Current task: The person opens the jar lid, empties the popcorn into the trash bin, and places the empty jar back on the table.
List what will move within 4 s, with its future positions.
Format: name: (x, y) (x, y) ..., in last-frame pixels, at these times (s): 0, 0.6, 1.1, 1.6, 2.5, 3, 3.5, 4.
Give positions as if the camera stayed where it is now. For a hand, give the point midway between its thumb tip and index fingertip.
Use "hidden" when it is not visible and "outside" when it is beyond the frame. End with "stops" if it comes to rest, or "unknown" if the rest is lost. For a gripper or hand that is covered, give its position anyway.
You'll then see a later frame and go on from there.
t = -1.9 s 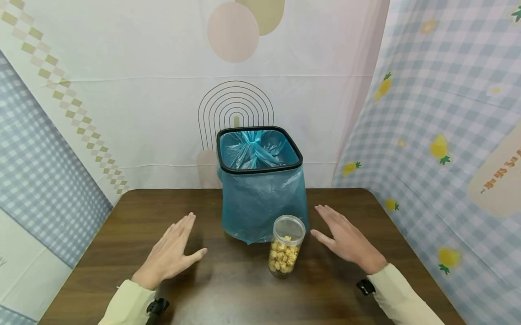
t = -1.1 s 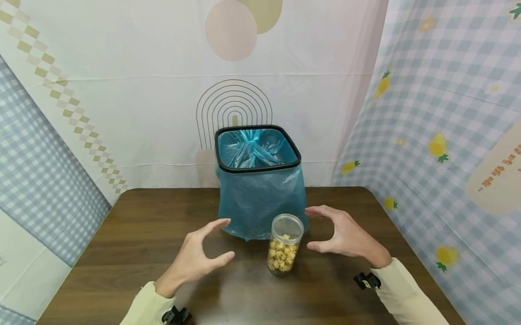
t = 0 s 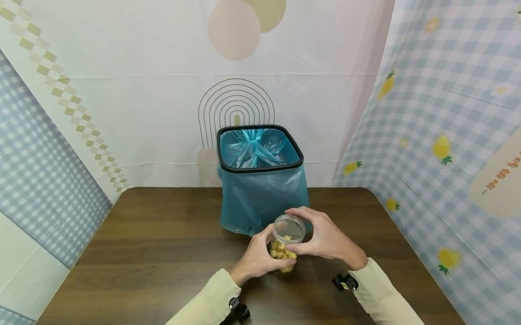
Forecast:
clear plastic jar: (285, 248) (280, 251) (263, 249) (243, 247) (240, 247) stops
clear round jar lid: (289, 227) (285, 232) (277, 240) (261, 239) (259, 239) stops
yellow popcorn: (282, 253) (277, 254) (259, 253) (239, 249) stops
left hand: (293, 240) (290, 242) (275, 246) (254, 243) (250, 242) (249, 244) stops
right hand: (287, 230) (282, 233) (273, 240) (265, 238) (258, 239) (256, 240) (255, 243) (256, 246)

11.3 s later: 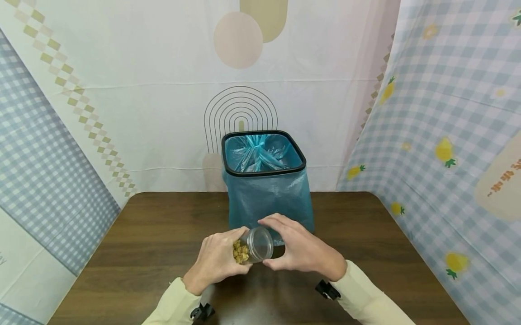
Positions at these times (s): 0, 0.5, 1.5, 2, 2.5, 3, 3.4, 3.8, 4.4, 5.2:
clear plastic jar: (243, 249) (243, 249) (242, 250) (242, 251) (243, 251) (235, 248) (216, 246) (207, 246) (206, 246) (184, 177)
clear round jar lid: (261, 243) (262, 241) (262, 243) (260, 244) (262, 245) (275, 241) (300, 249) (304, 266) (304, 276) (304, 276)
yellow popcorn: (240, 252) (241, 250) (241, 252) (240, 252) (240, 253) (234, 251) (214, 249) (206, 248) (204, 248) (184, 182)
left hand: (253, 249) (254, 248) (254, 249) (253, 249) (254, 251) (247, 247) (227, 243) (218, 243) (217, 243) (195, 177)
right hand: (262, 240) (263, 242) (261, 243) (261, 242) (263, 245) (274, 242) (296, 250) (302, 267) (300, 276) (316, 170)

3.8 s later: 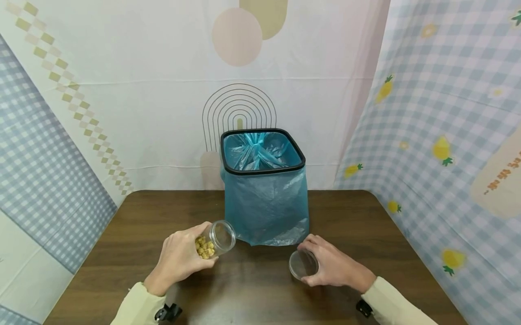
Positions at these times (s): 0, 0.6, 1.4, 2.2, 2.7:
clear plastic jar: (206, 245) (204, 245) (183, 175) (193, 143) (194, 136)
yellow popcorn: (204, 247) (203, 247) (182, 180) (178, 145) (178, 136)
left hand: (217, 242) (215, 242) (194, 175) (209, 142) (213, 136)
right hand: (301, 265) (299, 274) (315, 169) (286, 151) (286, 153)

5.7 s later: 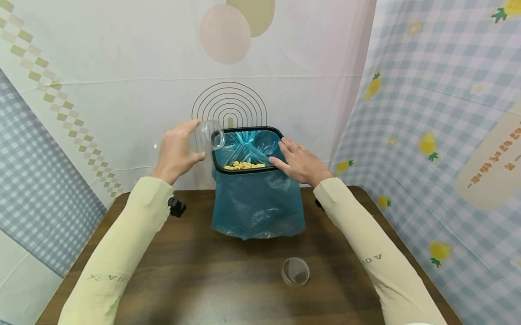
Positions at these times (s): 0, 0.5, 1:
clear plastic jar: (190, 142) (185, 188) (190, 211)
left hand: (205, 138) (194, 179) (197, 201)

